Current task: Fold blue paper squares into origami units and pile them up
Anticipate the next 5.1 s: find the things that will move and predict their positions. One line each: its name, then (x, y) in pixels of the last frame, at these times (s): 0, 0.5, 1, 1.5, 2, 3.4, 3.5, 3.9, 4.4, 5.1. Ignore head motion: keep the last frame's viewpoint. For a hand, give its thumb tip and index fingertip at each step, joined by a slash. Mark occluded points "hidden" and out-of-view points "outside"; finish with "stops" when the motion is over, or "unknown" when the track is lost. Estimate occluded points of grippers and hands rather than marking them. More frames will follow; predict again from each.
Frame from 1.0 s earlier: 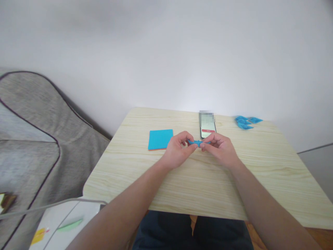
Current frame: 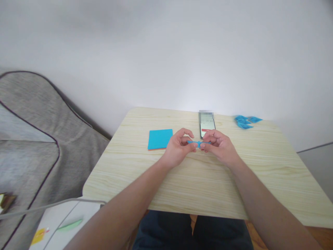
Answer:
blue origami unit: (199, 144) (198, 142) (202, 143) (198, 141) (198, 140) (205, 145) (205, 146) (207, 143) (208, 143) (210, 144)
left hand: (201, 145)/(192, 139) (199, 144)/(194, 137) (199, 142)/(196, 146) (197, 138)/(193, 143) (195, 137)/(191, 142) (201, 146)/(199, 145) (201, 145)/(200, 144) (203, 145)/(203, 143) (209, 147)/(211, 145) (207, 146)/(211, 143)
right hand: (201, 146)/(205, 139) (201, 144)/(201, 144) (200, 145)/(201, 145) (203, 141)/(201, 143) (201, 144)/(202, 146) (212, 148)/(209, 149) (212, 147)/(210, 147) (214, 146)/(212, 144) (217, 144)/(213, 143) (213, 142)/(213, 144)

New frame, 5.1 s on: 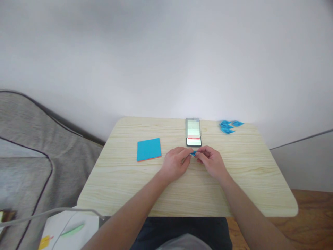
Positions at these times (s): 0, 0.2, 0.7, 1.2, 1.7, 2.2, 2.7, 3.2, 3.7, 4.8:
blue origami unit: (194, 153) (195, 154) (196, 157) (194, 158) (195, 157) (196, 157) (197, 157) (197, 158) (198, 157) (197, 161)
left hand: (190, 157)/(194, 152) (189, 157)/(194, 155) (191, 161)/(194, 160) (187, 160)/(193, 158) (188, 158)/(191, 159) (188, 159)/(192, 160) (189, 160)/(192, 160) stops
right hand: (196, 153)/(197, 153) (196, 154)/(197, 155) (198, 158)/(196, 155) (195, 157)/(194, 157) (195, 157)/(193, 157) (202, 157)/(201, 155) (202, 163)/(198, 159) (200, 161)/(197, 161) (200, 161)/(199, 154) (198, 162)/(197, 162)

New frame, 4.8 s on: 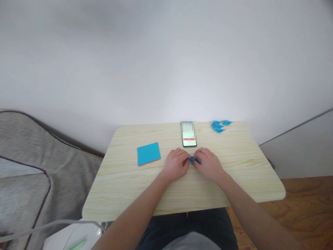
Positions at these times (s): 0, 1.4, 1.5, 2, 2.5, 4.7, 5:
blue origami unit: (193, 160) (205, 155) (207, 155) (210, 155) (210, 156) (229, 127) (228, 127)
left hand: (188, 160)/(191, 160) (199, 158)/(201, 158) (200, 157)/(202, 158) (198, 157)/(203, 151) (197, 161)/(200, 158) (152, 161)/(151, 154) (152, 160)/(150, 155)
right hand: (195, 160)/(194, 160) (212, 155)/(210, 155) (213, 154)/(211, 154) (218, 150)/(216, 151) (214, 152)/(212, 150) (236, 125)/(239, 125) (223, 129)/(223, 128)

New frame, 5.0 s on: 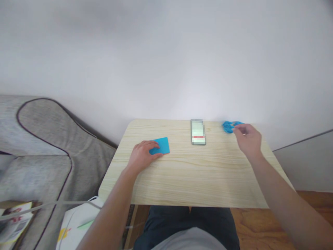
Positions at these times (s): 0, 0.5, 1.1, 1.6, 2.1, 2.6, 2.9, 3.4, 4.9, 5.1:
blue paper square: (159, 147) (159, 147) (159, 147) (158, 147) (158, 147) (156, 142) (178, 148) (198, 166) (201, 170) (201, 170)
left hand: (161, 153)/(159, 148) (162, 153)/(159, 145) (163, 153)/(160, 147) (162, 151)/(161, 149) (162, 151)/(162, 151) (155, 145)/(156, 145) (175, 158)/(178, 157) (194, 178)/(198, 178) (190, 177)/(193, 175) (190, 176)/(193, 173)
right hand: (235, 129)/(235, 128) (172, 152)/(171, 153) (171, 152)/(168, 151) (171, 152)/(169, 151) (169, 152)/(171, 153) (170, 152)/(170, 152) (187, 153)/(188, 146) (212, 175)/(208, 173) (200, 170)/(200, 170) (200, 168)/(200, 169)

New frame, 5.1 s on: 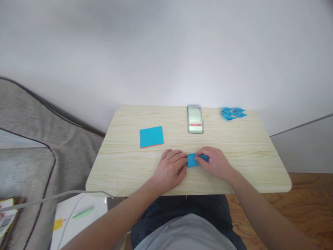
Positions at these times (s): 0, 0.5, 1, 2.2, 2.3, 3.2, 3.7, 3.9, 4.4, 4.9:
left hand: (186, 166)/(189, 163) (184, 170)/(189, 164) (186, 172)/(192, 163) (185, 173)/(191, 161) (185, 173)/(191, 162) (186, 171)/(191, 161) (190, 164)/(192, 161) (189, 163)/(191, 162) (189, 163)/(191, 162) (190, 163)/(192, 153)
right hand: (196, 158)/(197, 159) (196, 157)/(196, 157) (196, 157)/(196, 156) (195, 156)/(195, 156) (195, 156)/(195, 156) (194, 155)/(195, 152) (199, 156)/(200, 149) stops

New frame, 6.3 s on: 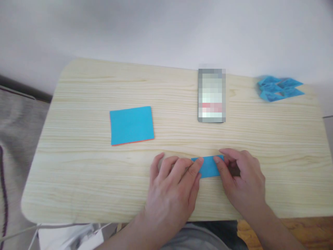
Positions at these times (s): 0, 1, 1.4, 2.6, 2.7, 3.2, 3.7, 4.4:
blue paper square: (209, 167) (211, 170) (209, 169) (223, 175) (221, 178) (220, 179) (219, 202) (228, 180)
left hand: (198, 176)/(203, 160) (199, 180)/(205, 164) (200, 179)/(206, 163) (206, 182)/(207, 178) (208, 184)/(207, 182) (209, 191)/(204, 185) (207, 186)/(203, 185) (210, 188)/(204, 178)
right hand: (217, 160)/(221, 152) (212, 177)/(229, 159) (229, 175)/(236, 159) (233, 178)/(230, 171) (236, 176)/(232, 168) (228, 188)/(223, 186) (224, 196)/(220, 197) (234, 190)/(223, 185)

